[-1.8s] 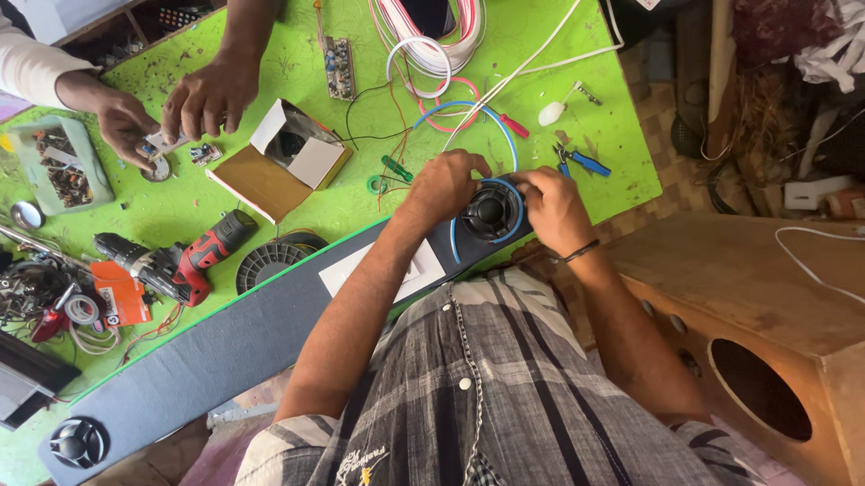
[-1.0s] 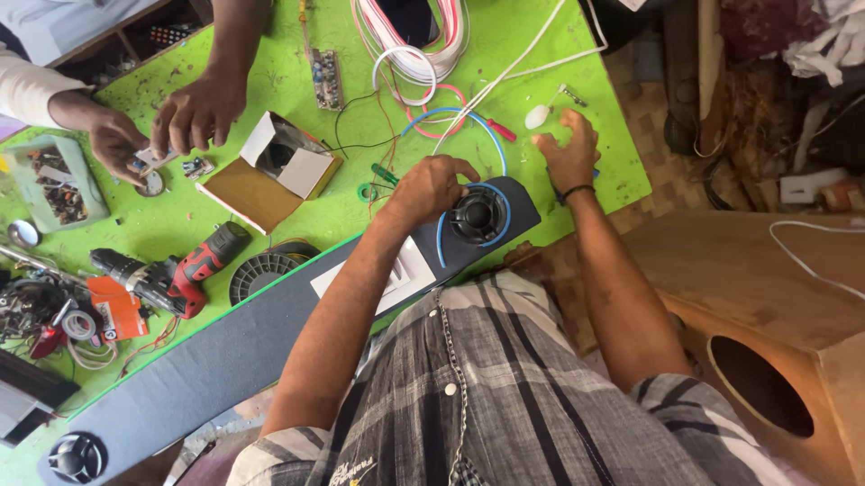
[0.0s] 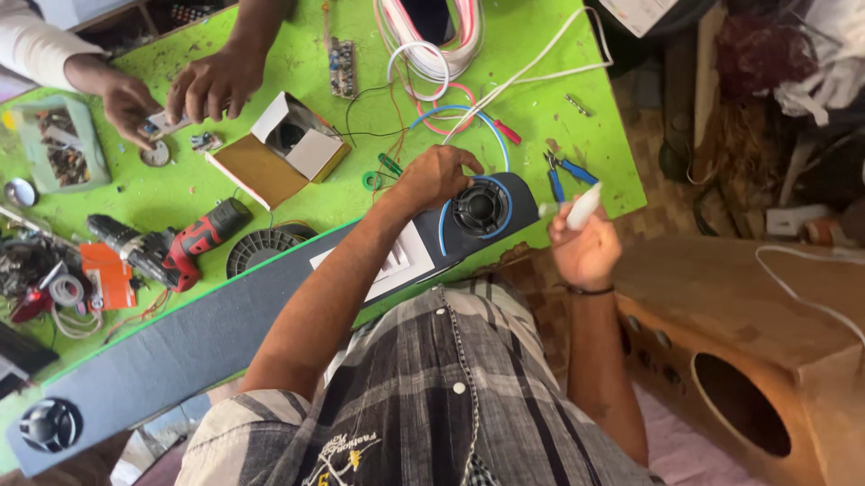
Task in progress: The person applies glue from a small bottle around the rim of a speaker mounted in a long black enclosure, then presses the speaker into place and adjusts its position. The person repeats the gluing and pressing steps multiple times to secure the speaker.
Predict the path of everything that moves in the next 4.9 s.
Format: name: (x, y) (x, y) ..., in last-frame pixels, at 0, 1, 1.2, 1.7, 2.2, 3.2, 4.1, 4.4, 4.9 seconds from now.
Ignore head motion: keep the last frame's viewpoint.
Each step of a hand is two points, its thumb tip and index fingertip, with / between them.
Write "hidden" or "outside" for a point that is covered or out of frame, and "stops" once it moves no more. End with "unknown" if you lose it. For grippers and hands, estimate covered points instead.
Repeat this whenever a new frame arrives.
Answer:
small white glue bottle: (584, 207) (524, 201) (523, 201) (523, 202) (522, 204) (534, 202) (604, 167) (601, 133) (581, 141)
blue flexible light strip: (508, 207) (502, 238) (503, 240) (503, 242) (502, 243) (511, 240) (516, 211) (505, 209) (499, 208)
left hand: (470, 182)/(478, 171) (489, 177)/(491, 175) (487, 179)/(492, 176) (490, 178)/(494, 176) (490, 180)/(493, 179) (489, 179)/(494, 177) (478, 180)/(477, 179) (465, 185)/(462, 181) (461, 188)/(457, 184)
right hand: (599, 213)/(581, 192) (513, 198)/(527, 192) (511, 197)/(524, 191) (511, 199)/(524, 191) (513, 199)/(526, 191) (529, 196)/(535, 190) (599, 161)/(614, 146) (591, 130)/(608, 115) (563, 156)/(595, 119)

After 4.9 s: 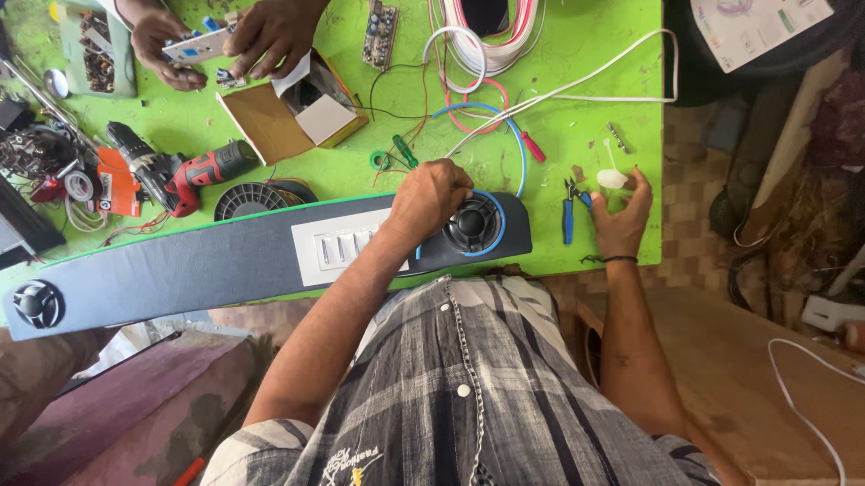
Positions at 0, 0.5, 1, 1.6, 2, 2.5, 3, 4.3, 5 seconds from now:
left hand: (469, 192)/(467, 187) (472, 195)/(468, 188) (470, 197)/(468, 190) (464, 200)/(463, 195) (463, 202)/(461, 195) (464, 204)/(459, 196) (463, 201)/(459, 196) (470, 200)/(465, 191) (452, 208)/(459, 194)
right hand: (591, 186)/(637, 156) (495, 200)/(489, 188) (496, 200)/(490, 193) (490, 200)/(480, 191) (491, 199)/(480, 191) (493, 198)/(478, 191) (508, 183)/(493, 176) (494, 193)/(480, 189) (490, 193)/(475, 189)

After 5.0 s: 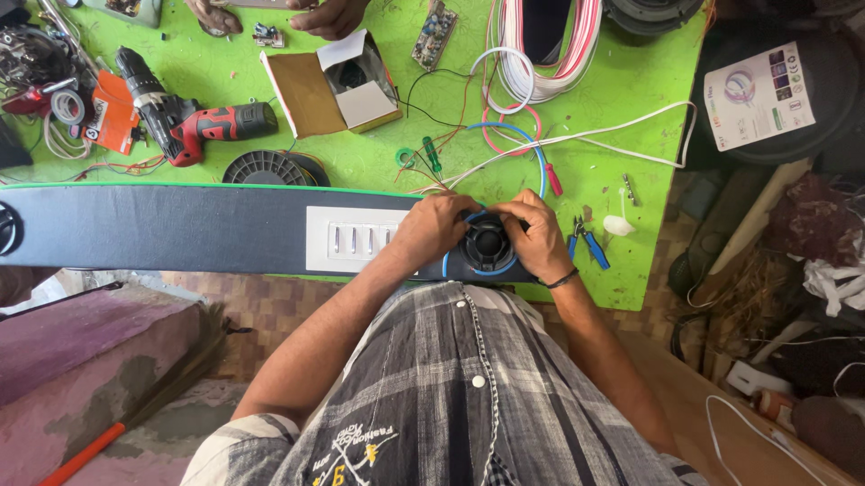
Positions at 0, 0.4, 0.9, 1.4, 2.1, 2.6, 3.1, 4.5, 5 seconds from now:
right hand: (505, 216)/(492, 209) (502, 214)/(489, 207) (500, 217)/(487, 208) (501, 215)/(493, 206) (539, 202)/(528, 193) (612, 266)/(624, 257) (493, 245)/(511, 211) (513, 219)/(499, 205) (521, 231)/(513, 219)

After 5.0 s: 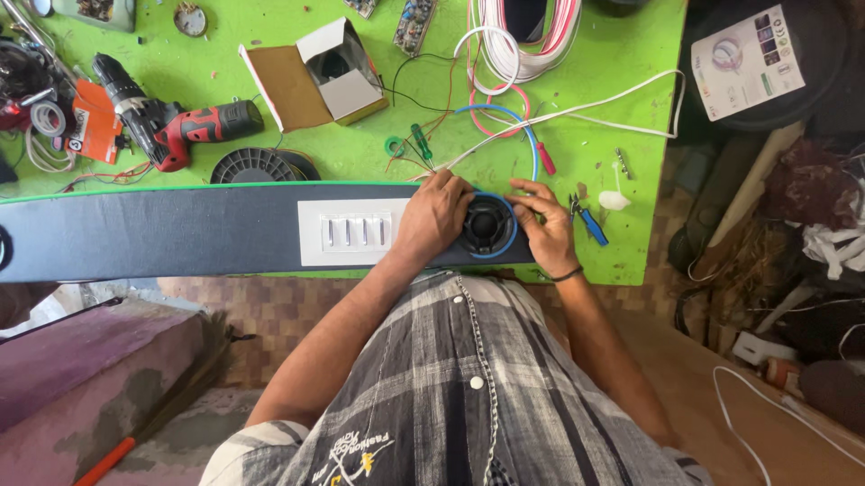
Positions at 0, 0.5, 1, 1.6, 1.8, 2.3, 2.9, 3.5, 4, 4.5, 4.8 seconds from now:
blue flexible light strip: (515, 225) (516, 226) (517, 227) (512, 228) (512, 229) (511, 230) (513, 230) (511, 239) (508, 257) stops
left hand: (470, 197)/(467, 192) (470, 199)/(467, 195) (475, 202)/(467, 196) (480, 203)/(489, 194) (474, 204)/(482, 195) (472, 201)/(484, 193) (470, 204)/(491, 196) (471, 210)/(493, 196) (471, 223)/(505, 200) (470, 216)/(487, 204) (466, 220)/(467, 207)
right hand: (516, 212)/(508, 201) (529, 230)/(511, 205) (527, 222)/(503, 200) (516, 222)/(495, 194) (528, 233)/(503, 200) (523, 229)/(506, 199) (537, 228)/(513, 214) (535, 229)/(513, 214) (520, 232)/(509, 214) (516, 235)/(503, 214) (513, 234)/(499, 219)

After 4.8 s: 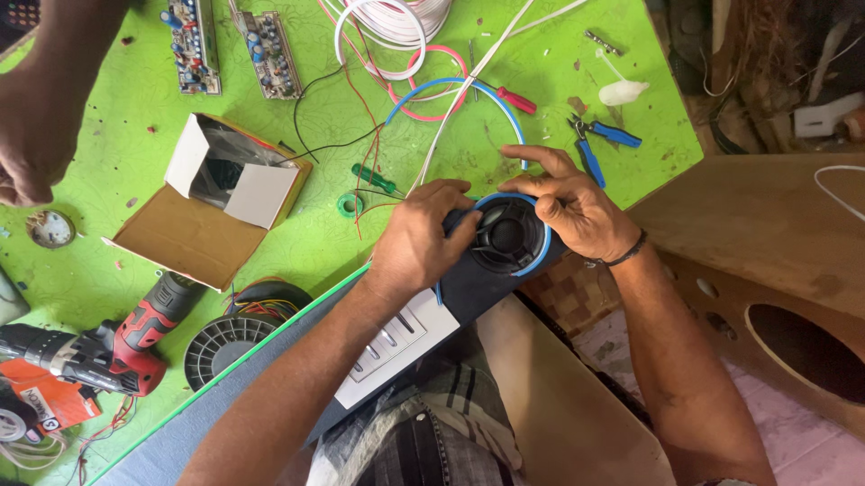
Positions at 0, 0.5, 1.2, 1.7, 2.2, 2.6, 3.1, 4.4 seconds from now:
blue flexible light strip: (547, 238) (547, 233) (521, 207) (520, 208) (523, 210) (523, 211) (521, 204) (524, 187)
left hand: (474, 222)/(465, 206) (470, 223)/(457, 212) (451, 221)/(449, 198) (454, 217)/(455, 192) (457, 221)/(455, 199) (453, 220)/(453, 206) (452, 220)/(449, 208) (457, 208)/(449, 203)
right hand: (540, 208)/(508, 195) (535, 203)/(505, 199) (495, 185)/(471, 179) (487, 187)/(464, 185) (491, 198)/(463, 191) (494, 192)/(475, 190) (505, 182)/(492, 183) (618, 97)/(612, 79)

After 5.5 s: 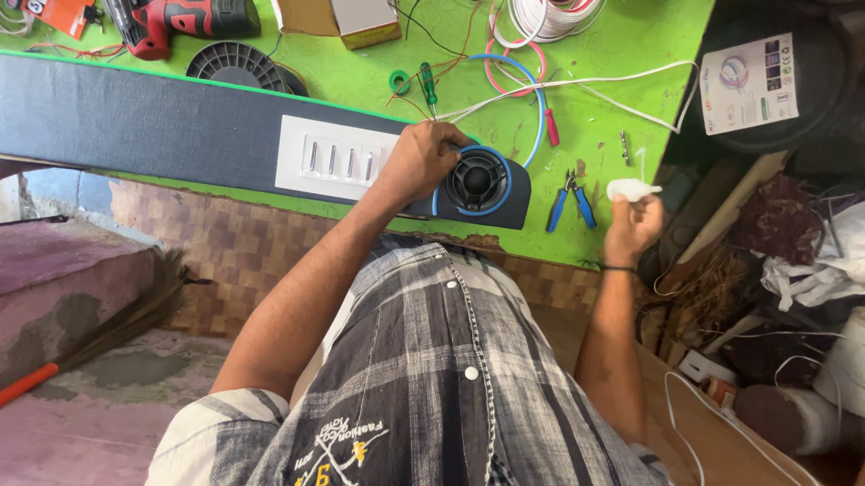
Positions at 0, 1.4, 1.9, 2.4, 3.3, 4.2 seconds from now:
small white glue bottle: (630, 190) (510, 174) (504, 171) (504, 171) (493, 165) (532, 158)
blue flexible light strip: (510, 182) (498, 221) (497, 225) (498, 224) (493, 227) (518, 199)
left hand: (452, 154)/(462, 144) (460, 160)/(458, 163) stops
right hand: (624, 185)/(638, 175) (503, 180)/(512, 173) (497, 177)/(506, 170) (498, 174)/(505, 170) (490, 178)/(502, 154) (532, 168)/(532, 150)

